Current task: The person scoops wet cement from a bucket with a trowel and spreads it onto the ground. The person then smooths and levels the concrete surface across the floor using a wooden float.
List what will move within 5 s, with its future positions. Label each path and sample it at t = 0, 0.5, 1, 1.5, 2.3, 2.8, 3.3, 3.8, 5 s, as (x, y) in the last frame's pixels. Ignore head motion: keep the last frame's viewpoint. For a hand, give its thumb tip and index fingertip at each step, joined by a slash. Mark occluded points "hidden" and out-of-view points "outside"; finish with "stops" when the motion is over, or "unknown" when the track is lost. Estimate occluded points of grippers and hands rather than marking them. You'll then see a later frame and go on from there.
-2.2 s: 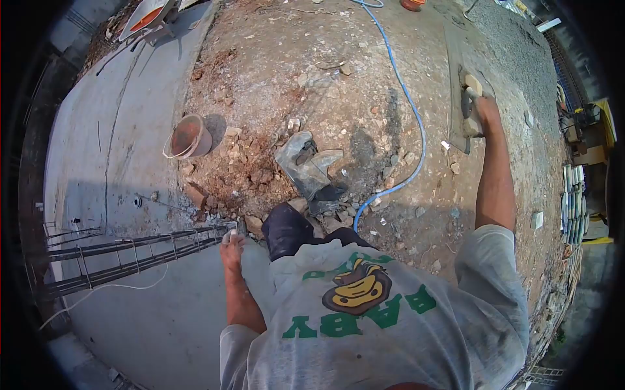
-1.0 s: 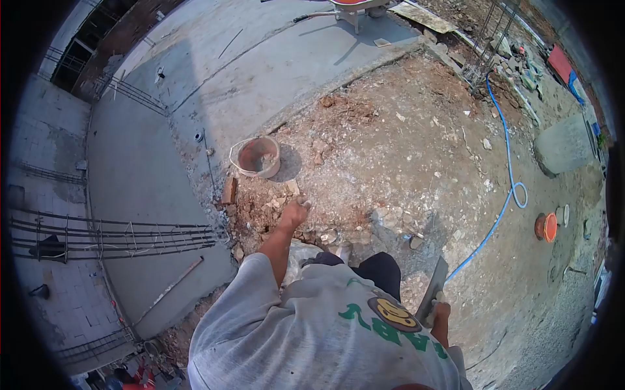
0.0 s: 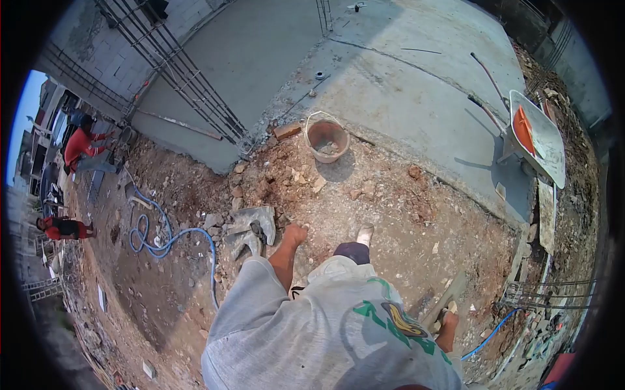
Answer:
long concrete float with cream handle: (445, 302) (457, 272) (492, 225) (487, 149) (469, 56) (453, 23) (443, 16) outside outside
left hand: (307, 229)/(301, 228) (348, 178)/(341, 181) (359, 213)/(349, 219) (378, 162)/(371, 173) (383, 32)/(380, 36) (389, 21)/(390, 25) outside outside outside
right hand: (444, 310)/(446, 312) (456, 292)/(458, 294) (492, 235)/(493, 237) (491, 156)/(494, 154) (472, 58)/(474, 60) (455, 23)/(458, 26) (448, 17)/(450, 19) outside outside

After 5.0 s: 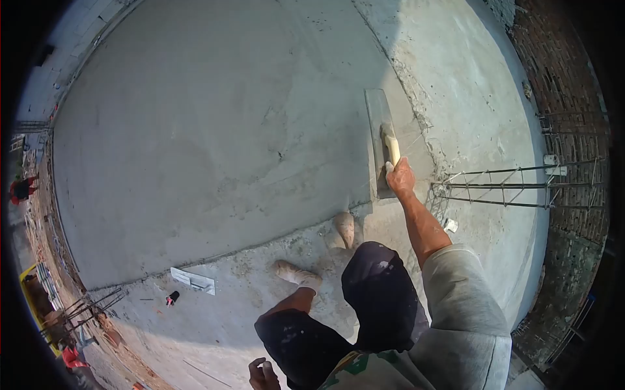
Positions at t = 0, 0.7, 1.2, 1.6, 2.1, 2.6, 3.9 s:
long concrete float with cream handle: (383, 142) (340, 96) (318, 96) (304, 103) (313, 110) (327, 102) (327, 106)
left hand: (266, 363)/(265, 359) (234, 263)/(231, 264) (236, 271)/(238, 274) (243, 271)/(245, 274) (245, 267)/(248, 268) (246, 267)/(248, 268) (252, 274)/(255, 275)
right hand: (389, 166)/(400, 164) (346, 106)/(354, 106) (328, 104)/(335, 99) (319, 110)/(324, 104) (329, 119)/(334, 113) (338, 115)/(343, 110) (332, 111)/(339, 105)

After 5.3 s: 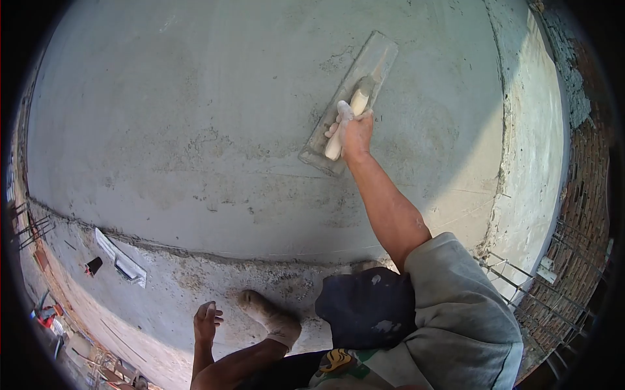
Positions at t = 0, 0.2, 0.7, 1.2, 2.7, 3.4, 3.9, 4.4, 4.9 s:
long concrete float with cream handle: (353, 102) (376, 70) (386, 91) (397, 107) (386, 115) (363, 41) (331, 122) (331, 137) (382, 125)
left hand: (211, 306)/(215, 305) (211, 309)/(215, 308) (207, 305)/(211, 302) (209, 307)/(214, 305) (215, 309)/(217, 308) (226, 329)/(229, 329) (216, 308)/(217, 307) (204, 315)/(208, 312) (203, 322)/(207, 319)
right hand: (345, 103)/(354, 109) (371, 61)/(373, 65) (378, 90)/(378, 91) (395, 129)/(392, 122) (416, 130)/(416, 116) (373, 38)/(372, 31) (370, 115)/(359, 109) (365, 135)/(355, 129) (419, 136)/(416, 124)

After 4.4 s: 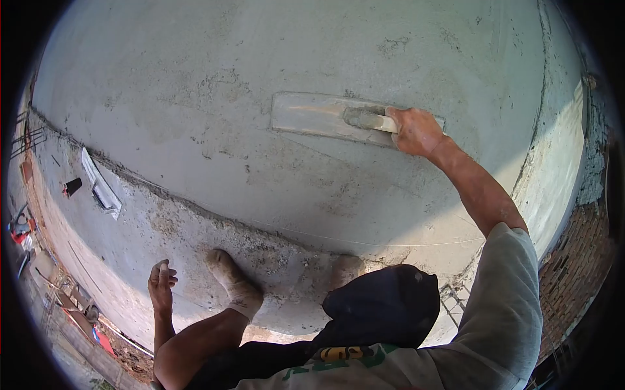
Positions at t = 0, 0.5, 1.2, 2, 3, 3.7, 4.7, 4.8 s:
long concrete float with cream handle: (357, 120) (412, 127) (235, 105) (200, 121) (251, 74) (340, 192) (405, 46) (352, 12)
left hand: (168, 266)/(173, 263) (166, 273)/(171, 270) (187, 281)/(193, 280) (197, 304)/(205, 305) (196, 302)/(203, 301) (200, 291)/(207, 291) (191, 293)/(198, 293) (194, 295)/(202, 296)
right hand: (394, 130)/(386, 120) (445, 152)/(446, 139) (272, 104)/(268, 93) (227, 126)/(227, 109) (253, 78)/(277, 63) (371, 207)/(372, 192) (409, 31)/(419, 49) (347, 4)/(365, 18)

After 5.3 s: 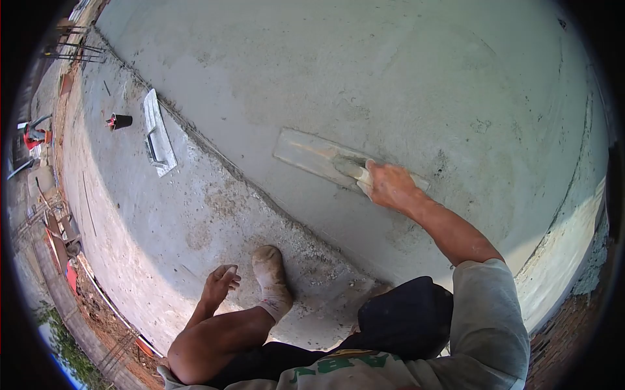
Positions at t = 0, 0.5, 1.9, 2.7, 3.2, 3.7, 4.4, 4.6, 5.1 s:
long concrete float with cream handle: (344, 167) (262, 140) (527, 213) (400, 222) (503, 278) (461, 167) (483, 351) outside outside
left hand: (233, 270)/(236, 270) (233, 282)/(239, 282) (240, 275)/(239, 274) (248, 271)/(245, 270) (257, 253)/(252, 251) (254, 258)/(251, 258) (156, 330)/(164, 323) (134, 353)/(141, 346) unknown
right hand: (371, 182)/(374, 168) (271, 152)/(269, 140) (535, 212)/(534, 216) (400, 240)/(403, 230) (506, 279)/(505, 285) (463, 179)/(472, 178) (482, 361)/(493, 354) outside outside

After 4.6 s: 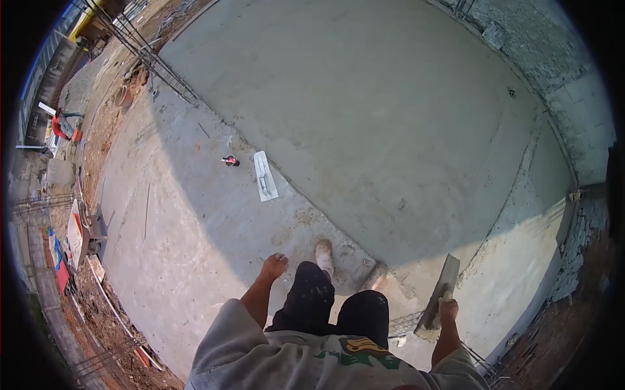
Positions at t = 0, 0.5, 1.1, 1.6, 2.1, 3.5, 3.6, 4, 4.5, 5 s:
long concrete float with cream handle: (439, 297) (385, 347) outside outside outside (546, 332) (555, 318) (582, 230) (569, 148) (518, 119)
left hand: (287, 259)/(286, 260) (292, 219)/(289, 222) (317, 313)/(311, 308) (395, 341)/(389, 335) (462, 381)/(460, 376) (550, 275)/(546, 274) (537, 280)/(534, 280) (542, 255)/(540, 259) (575, 138)/(570, 138) (530, 183)/(528, 187)
right hand: (441, 300)/(445, 302) (388, 353)/(391, 357) outside outside outside (544, 338)/(540, 342) (556, 321)/(554, 323) (583, 235)/(582, 237) (571, 153)/(572, 153) (525, 124)/(525, 122)

